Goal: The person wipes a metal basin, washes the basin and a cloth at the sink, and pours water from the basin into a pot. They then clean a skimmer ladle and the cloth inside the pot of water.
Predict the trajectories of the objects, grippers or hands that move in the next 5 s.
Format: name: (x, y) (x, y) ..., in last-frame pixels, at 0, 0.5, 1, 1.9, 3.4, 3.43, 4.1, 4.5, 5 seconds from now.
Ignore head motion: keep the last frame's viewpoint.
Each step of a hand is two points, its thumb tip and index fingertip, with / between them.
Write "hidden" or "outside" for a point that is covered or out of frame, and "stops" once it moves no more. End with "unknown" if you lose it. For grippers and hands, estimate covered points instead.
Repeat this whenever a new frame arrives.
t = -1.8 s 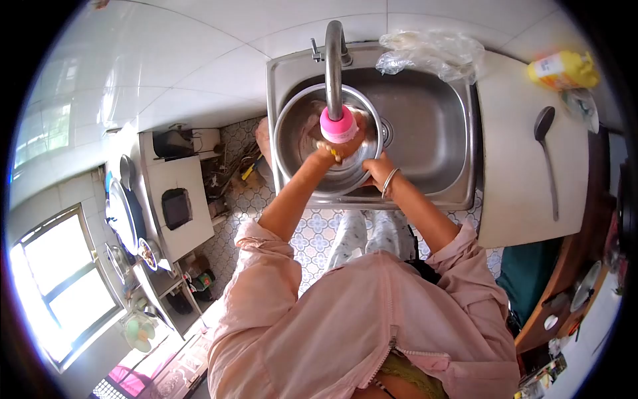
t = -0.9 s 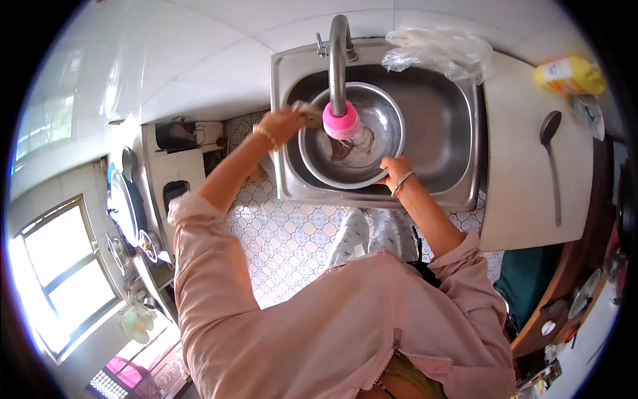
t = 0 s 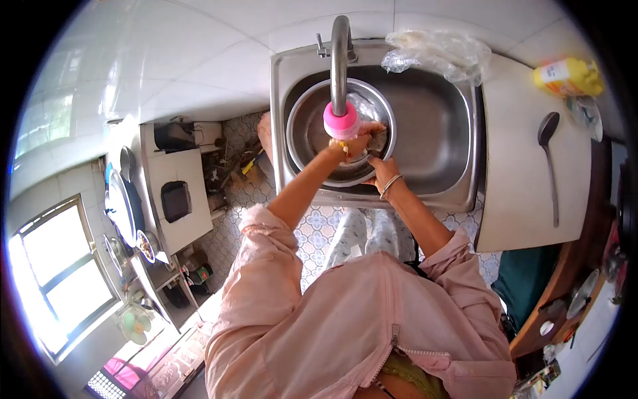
round metal basin: (341, 135) (350, 130) (349, 133) (339, 145) (347, 143) (347, 142) (355, 132) (339, 146) (350, 138)
beige dishcloth: (376, 142) (359, 151) (369, 136) (363, 112) (377, 146) (379, 144) (370, 149) (323, 140) (305, 127)
left hand: (373, 140)/(382, 129) (335, 160)/(335, 156) (368, 158)/(365, 153) (345, 117)/(362, 109) (378, 150)/(381, 146) (377, 144)/(378, 140) (356, 172)/(355, 172) (330, 106)/(334, 99) (313, 146)/(317, 137)
right hand: (368, 156)/(370, 148) (377, 157)/(379, 147) (373, 148)/(374, 146) (376, 160)/(373, 154) (376, 169)/(379, 152) (376, 168)/(378, 155) (386, 159)/(382, 152) (375, 164)/(373, 159) (383, 156)/(382, 142)

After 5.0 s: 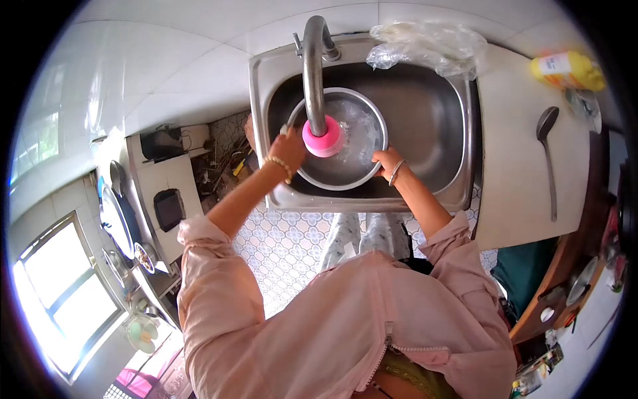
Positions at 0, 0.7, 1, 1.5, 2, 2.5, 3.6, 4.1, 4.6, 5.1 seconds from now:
beige dishcloth: (289, 132) (349, 131) (356, 129) (350, 131) (350, 125) (354, 135) (350, 128) (358, 127) (353, 128) (336, 123)
left hand: (299, 151)/(303, 141) (326, 139)/(332, 134) (332, 140)/(336, 136) (359, 132)/(354, 132) (324, 137)/(330, 142) (372, 135)/(368, 136) (363, 130)/(360, 129) (325, 140)/(327, 140) (362, 130)/(359, 133) (337, 139)/(337, 135)
right hand: (373, 158)/(371, 142) (378, 138)/(384, 128) (357, 138)/(364, 138) (351, 128)/(347, 128) (358, 135)/(368, 130) (351, 131)/(345, 137) (357, 122)/(345, 125) (359, 135)/(373, 133) (356, 122)/(351, 128) (358, 133)/(371, 126)

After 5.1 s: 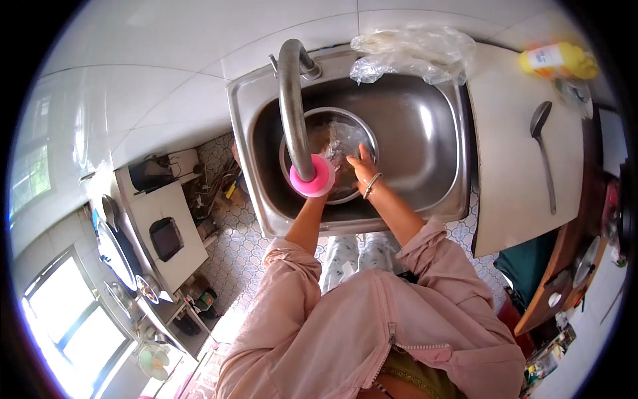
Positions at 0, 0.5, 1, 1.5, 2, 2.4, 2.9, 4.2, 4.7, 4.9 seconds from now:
beige dishcloth: (324, 142) (335, 158) (333, 150) (343, 157) (347, 165) (330, 156) (327, 201) (326, 189) (283, 214) (248, 236)
left hand: (326, 158)/(327, 154) (325, 150)/(328, 143) (323, 160)/(325, 156) (285, 123)/(284, 106) (275, 96)/(274, 82) (323, 164)/(327, 154) (337, 193)/(339, 183) (319, 198)/(314, 184) (292, 218)/(276, 210) (264, 236)/(256, 232)
right hand: (348, 152)/(360, 142) (340, 156)/(333, 148) (345, 166)/(340, 143) (338, 167)/(331, 149) (346, 168)/(339, 149) (336, 158)/(333, 146) (342, 182)/(324, 172) (374, 153)/(378, 141) (369, 164)/(371, 163) (378, 171)/(381, 167)

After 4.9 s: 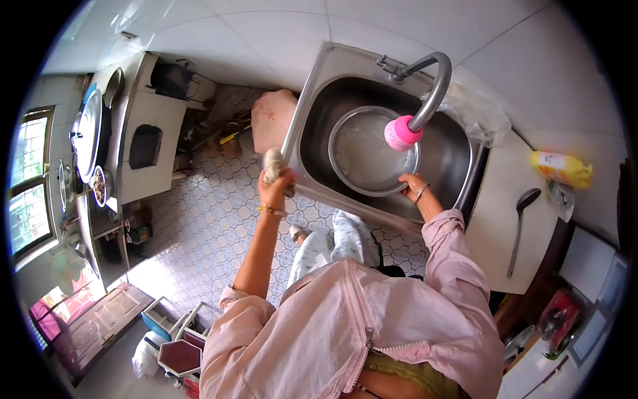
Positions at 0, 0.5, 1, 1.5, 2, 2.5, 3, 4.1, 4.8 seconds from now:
round metal basin: (374, 151) (340, 177) (175, 234) (120, 256) (82, 237) (60, 188) (59, 169) (52, 169) (70, 207)
beige dishcloth: (273, 166) (204, 236) (176, 305) (150, 319) (139, 308) (111, 280) (100, 264) (98, 260) (94, 251)
left hand: (290, 173)/(282, 167) (215, 238)/(212, 237) (181, 303)/(181, 303) (150, 315)/(151, 317) (138, 305)/(139, 306) (110, 277)/(111, 279) (99, 260)/(100, 262) (98, 256)/(99, 258) (95, 251)/(95, 251)
right hand: (399, 176)/(402, 175) (379, 215)/(383, 208) (199, 249)/(198, 248) (123, 253)/(123, 253) (83, 237)/(85, 237) (61, 191)/(62, 192) (58, 173)/(59, 170) (50, 172)/(48, 167) (74, 218)/(74, 218)

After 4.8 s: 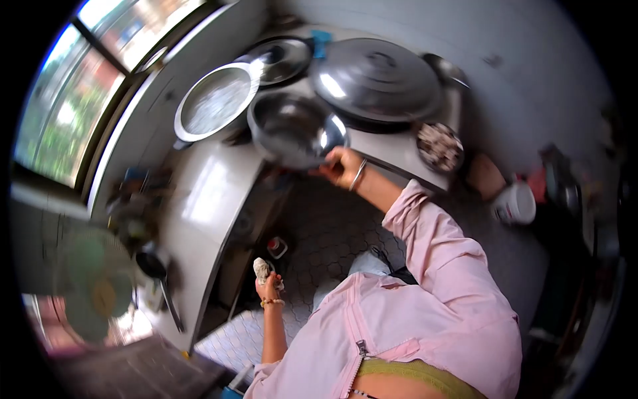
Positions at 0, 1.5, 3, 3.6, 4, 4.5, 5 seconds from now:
round metal basin: (297, 130) (591, 228) (573, 190) (570, 189) (567, 189) (568, 177) (579, 191)
beige dishcloth: (263, 270) (571, 189) (568, 160) (568, 173) (568, 180) stops
left hand: (270, 272)/(266, 272) (573, 182)/(570, 186) (571, 154)/(566, 153) (567, 165)/(568, 171) (567, 173)/(567, 177) stops
right hand: (323, 154)/(321, 156) (589, 242)/(589, 243) (576, 202)/(576, 203) (575, 201)/(574, 202) (572, 200)/(570, 198) (571, 190)/(574, 183) (583, 200)/(586, 192)

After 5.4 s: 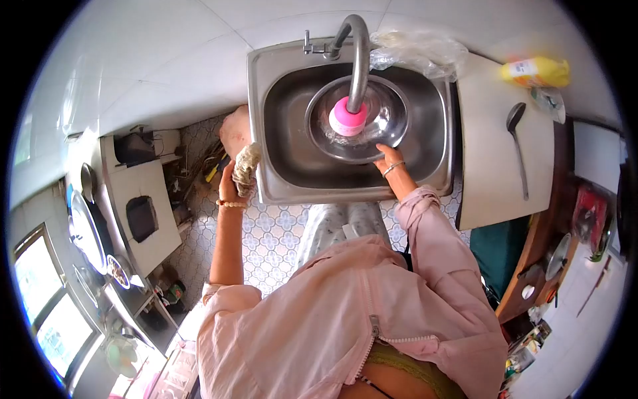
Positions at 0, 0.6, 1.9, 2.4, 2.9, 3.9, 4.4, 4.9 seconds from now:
round metal basin: (358, 119) (344, 116) (387, 120) (410, 115) (434, 113) (420, 131) (432, 138) (433, 153)
beige dishcloth: (246, 169) (226, 183) (306, 53) (308, 61) (294, 91) (306, 157) (305, 178) (435, 217)
left hand: (232, 162)/(243, 160) (211, 179)/(223, 174) (313, 36)/(311, 32) (310, 46)/(309, 44) (294, 73)/(290, 79) (294, 134)/(293, 135) (297, 152)/(310, 162) (423, 211)/(422, 205)
right hand: (376, 143)/(379, 135) (344, 126)/(339, 120) (411, 158)/(428, 140) (438, 155)/(459, 129) (464, 157)/(485, 134) (437, 163)/(455, 150) (450, 169)/(460, 152) (452, 183)/(455, 157)

